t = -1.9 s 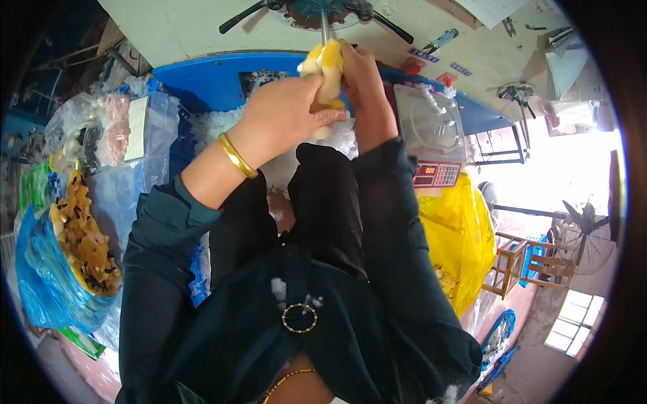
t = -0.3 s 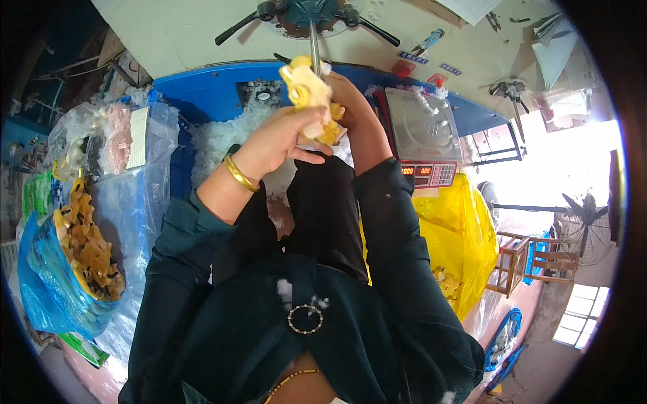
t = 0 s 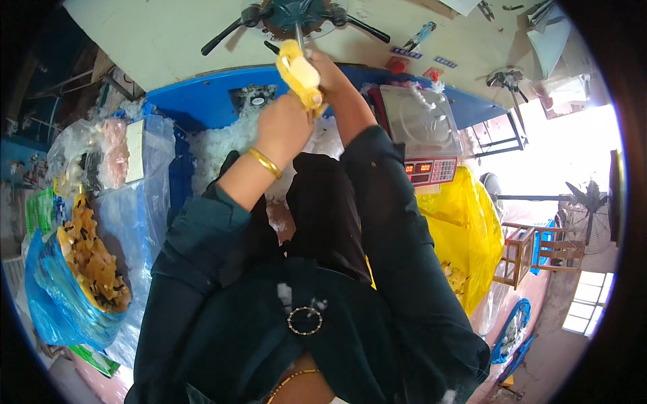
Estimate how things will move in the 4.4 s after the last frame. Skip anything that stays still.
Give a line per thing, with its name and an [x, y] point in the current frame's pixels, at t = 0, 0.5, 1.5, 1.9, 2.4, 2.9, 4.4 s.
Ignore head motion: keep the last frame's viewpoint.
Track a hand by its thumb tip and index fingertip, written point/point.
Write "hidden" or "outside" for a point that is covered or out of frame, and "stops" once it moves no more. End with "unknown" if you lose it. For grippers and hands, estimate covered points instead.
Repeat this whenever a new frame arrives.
yellow plush toy: [300, 77] [299, 71] [294, 81] [294, 93] [293, 81] [304, 117] [307, 140]
left hand: [307, 108]/[303, 107] [298, 99]/[291, 93] [296, 90]/[295, 93] [289, 94]/[293, 93] [291, 84]/[296, 74] [305, 112]/[315, 113] [302, 125]/[314, 130]
right hand: [289, 60]/[282, 60] [294, 51]/[286, 53] [291, 56]/[290, 62] [314, 69]/[301, 71] [312, 51]/[306, 55] [309, 79]/[300, 85] [315, 110]/[313, 105]

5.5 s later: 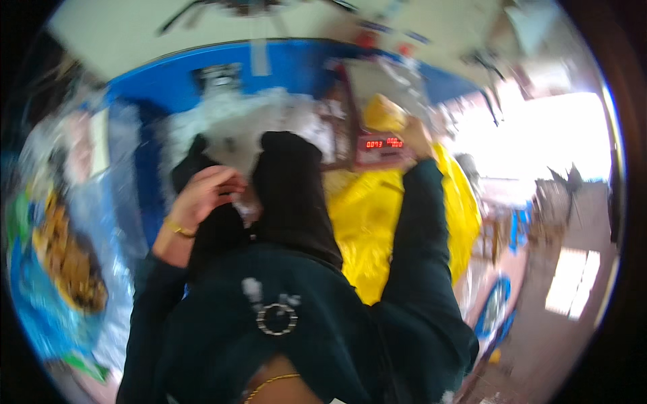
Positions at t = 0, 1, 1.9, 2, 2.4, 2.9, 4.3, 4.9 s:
yellow plush toy: hidden hidden [88, 197] [91, 191] [142, 137] [221, 164] [271, 75] [270, 91]
left hand: [230, 169]/[237, 176] [75, 217]/[51, 193] [100, 206]/[86, 196] [99, 195]/[91, 193] [140, 145]/[139, 142] [186, 131]/[193, 123] [277, 67]/[260, 71] [285, 49]/[268, 53]
right hand: [396, 127]/[403, 120] [421, 203]/[424, 201] [384, 176]/[386, 171] [376, 171]/[380, 164] [230, 158]/[221, 143] [231, 170]/[226, 153] [266, 88]/[282, 81] [267, 82]/[288, 88]

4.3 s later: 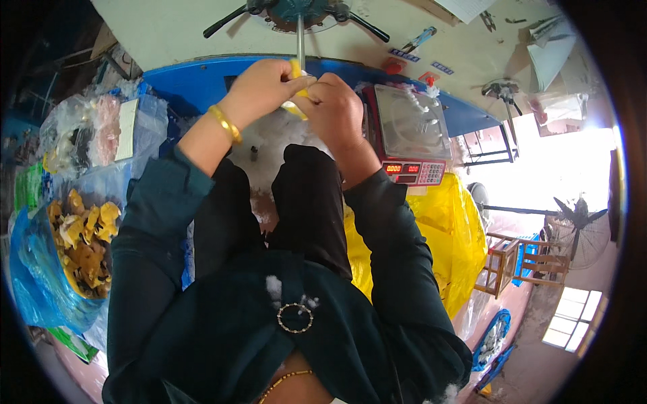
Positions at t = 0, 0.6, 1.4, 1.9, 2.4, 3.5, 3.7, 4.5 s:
yellow plush toy: [298, 91] [297, 106] [296, 100] [290, 104] [300, 94] [298, 91] [294, 81] [294, 81]
left hand: [304, 83]/[288, 86] [313, 67]/[297, 69] [316, 85]/[289, 91] [309, 85]/[278, 97] [304, 114]/[282, 105] [303, 107]/[295, 112] [296, 105]/[290, 106] [296, 111]/[288, 104]
right hand: [293, 102]/[308, 97] [296, 97]/[314, 104] [302, 125]/[317, 121] [321, 80]/[317, 90] [326, 61]/[315, 78] [302, 68]/[292, 67] [291, 61]/[282, 63] [285, 64]/[276, 64]

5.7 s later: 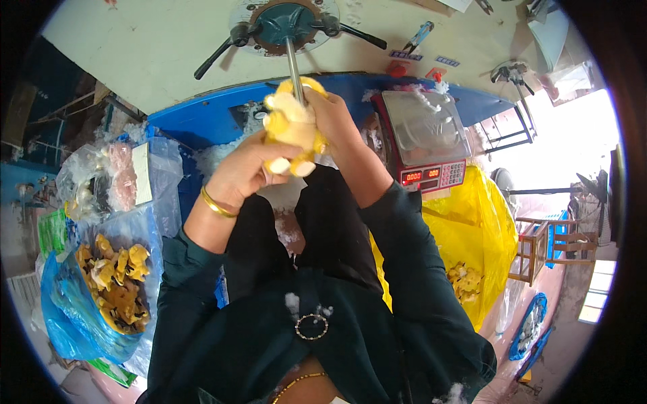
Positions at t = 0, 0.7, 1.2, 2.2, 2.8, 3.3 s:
yellow plush toy: [294, 126] [292, 101] [305, 127] [295, 136] [380, 129] [425, 140]
left hand: [299, 144]/[299, 128] [281, 107]/[284, 97] [314, 123]/[320, 112] [300, 118]/[310, 128] [276, 168]/[291, 179] [269, 193]/[279, 199]
right hand: [305, 86]/[292, 97] [307, 66]/[302, 71] [300, 85]/[291, 93] [285, 109]/[284, 106] [404, 112]/[397, 114] [445, 169]/[461, 164]

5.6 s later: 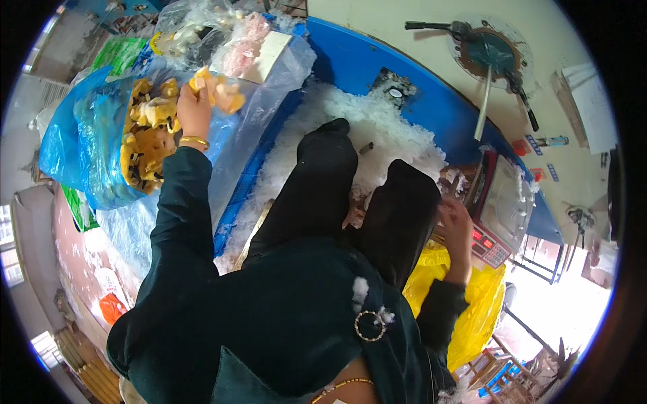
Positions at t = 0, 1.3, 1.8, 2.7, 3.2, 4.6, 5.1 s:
yellow plush toy: [216, 91] [430, 186] [481, 141] [461, 149] [460, 158] [467, 133] [465, 155]
left hand: [203, 89]/[196, 88] [410, 196]/[414, 190] [453, 127]/[458, 119] [476, 111]/[464, 104] [472, 129]/[461, 125] [456, 153]/[448, 130] [435, 173]/[435, 151]
right hand: [441, 210]/[444, 200] [427, 193]/[433, 187] [480, 149]/[486, 149] [466, 150]/[457, 157] [446, 149]/[464, 166] [489, 113]/[472, 114] [462, 148]/[462, 142]

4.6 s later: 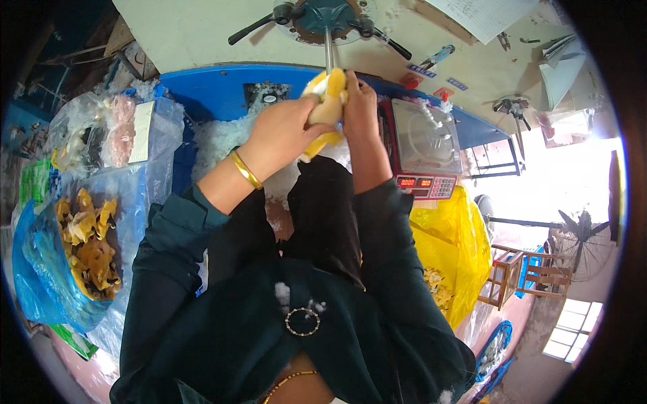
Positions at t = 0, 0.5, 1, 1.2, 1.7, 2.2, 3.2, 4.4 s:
yellow plush toy: [326, 106] [326, 131] [323, 102] [322, 89] [322, 105] [321, 107] [320, 100] [321, 119]
left hand: [328, 129]/[310, 113] [315, 160]/[304, 141] [335, 117]/[326, 133] [325, 117]/[317, 115] [335, 136]/[328, 150] [328, 128]/[328, 134] [306, 98]/[310, 105] [336, 105]/[339, 116]
right hand: [349, 71]/[335, 81] [330, 123]/[332, 115] [333, 82]/[321, 82] [320, 72]/[313, 69] [330, 76]/[327, 78] [335, 76]/[331, 84] [344, 72]/[331, 76] [338, 75]/[316, 81]

